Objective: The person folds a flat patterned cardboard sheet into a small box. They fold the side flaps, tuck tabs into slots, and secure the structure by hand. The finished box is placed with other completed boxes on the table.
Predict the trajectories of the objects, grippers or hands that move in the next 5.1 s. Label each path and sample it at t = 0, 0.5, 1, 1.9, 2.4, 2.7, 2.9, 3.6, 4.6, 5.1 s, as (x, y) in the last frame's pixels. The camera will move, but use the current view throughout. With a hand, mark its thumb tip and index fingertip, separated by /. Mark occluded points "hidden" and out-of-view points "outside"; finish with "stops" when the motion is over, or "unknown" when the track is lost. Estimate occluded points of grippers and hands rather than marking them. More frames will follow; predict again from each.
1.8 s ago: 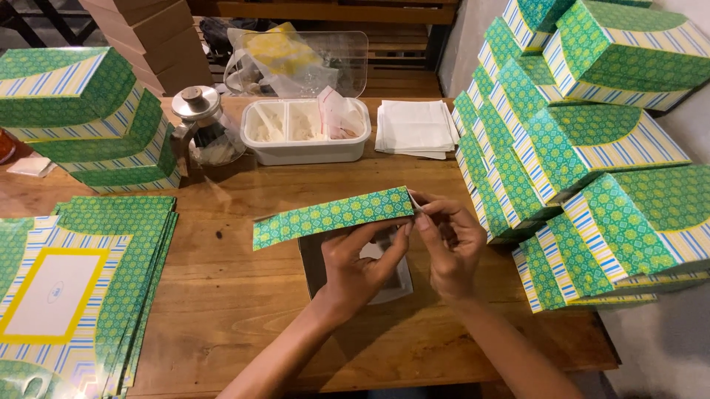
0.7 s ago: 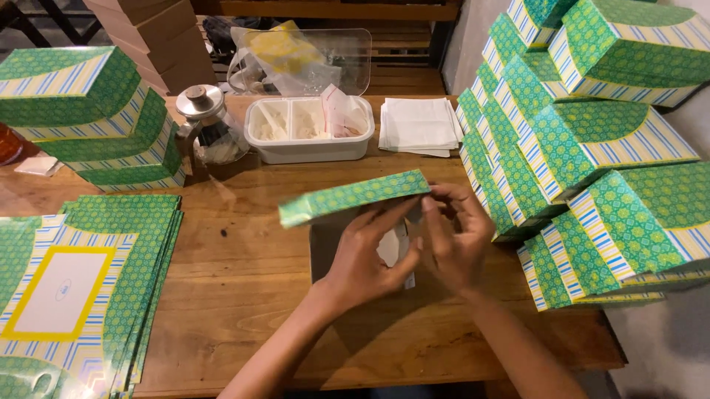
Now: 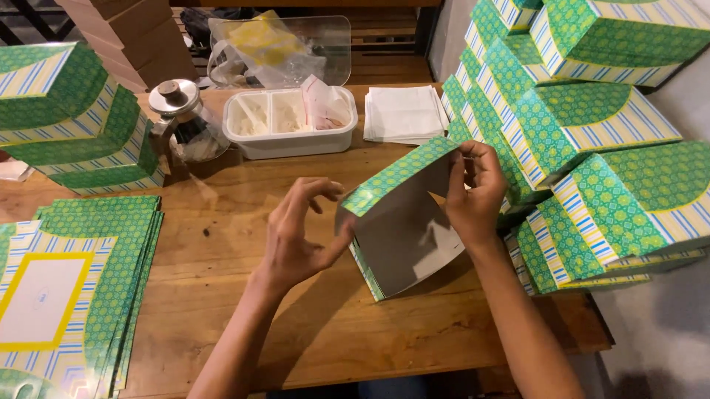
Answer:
green patterned cardboard box: (402, 218) (352, 204) (387, 196) (391, 188) (393, 188) (392, 189) (406, 190) (406, 200) (403, 202) (397, 202)
left hand: (353, 218)/(337, 190) (303, 191)/(296, 184) (366, 228)/(361, 220) (376, 230)/(370, 222) (377, 229)/(371, 219) (375, 227)/(372, 219) (372, 223)/(366, 215) (375, 223)/(369, 219) (370, 224)/(364, 223) (361, 221)/(358, 223)
right hand: (462, 155)/(458, 149) (414, 187)/(408, 174) (403, 214)/(400, 218) (391, 220)/(395, 217) (392, 218)/(393, 215) (391, 216)/(395, 213) (393, 214)/(397, 212) (390, 218)/(394, 214) (388, 219)/(391, 216) (382, 221)/(386, 216)

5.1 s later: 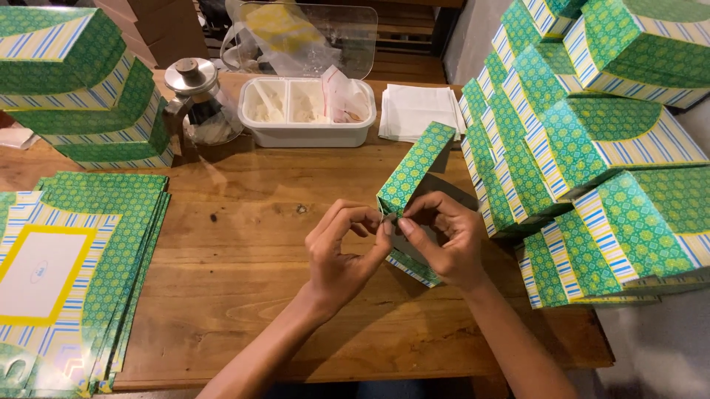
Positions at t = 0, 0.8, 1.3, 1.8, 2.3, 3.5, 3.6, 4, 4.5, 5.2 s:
green patterned cardboard box: (422, 203) (421, 203) (420, 203) (425, 203) (423, 204) (422, 199) (425, 203) (376, 219) (364, 228) (365, 245)
left hand: (383, 219)/(381, 221) (386, 219)/(382, 221) (385, 218)/(379, 217) (385, 216)/(379, 215) (390, 218)/(384, 217) (389, 214)/(382, 207) (382, 206)/(377, 201) (318, 173)/(315, 166) (329, 171)/(305, 155) (353, 205)/(323, 159)
right hand: (403, 220)/(407, 216) (402, 222)/(404, 214) (400, 223)/(399, 212) (398, 222)/(399, 209) (401, 220)/(404, 215) (403, 225)/(389, 206) (402, 224)/(390, 203) (461, 206)/(456, 195) (427, 198)/(418, 171) (417, 199)/(409, 201)

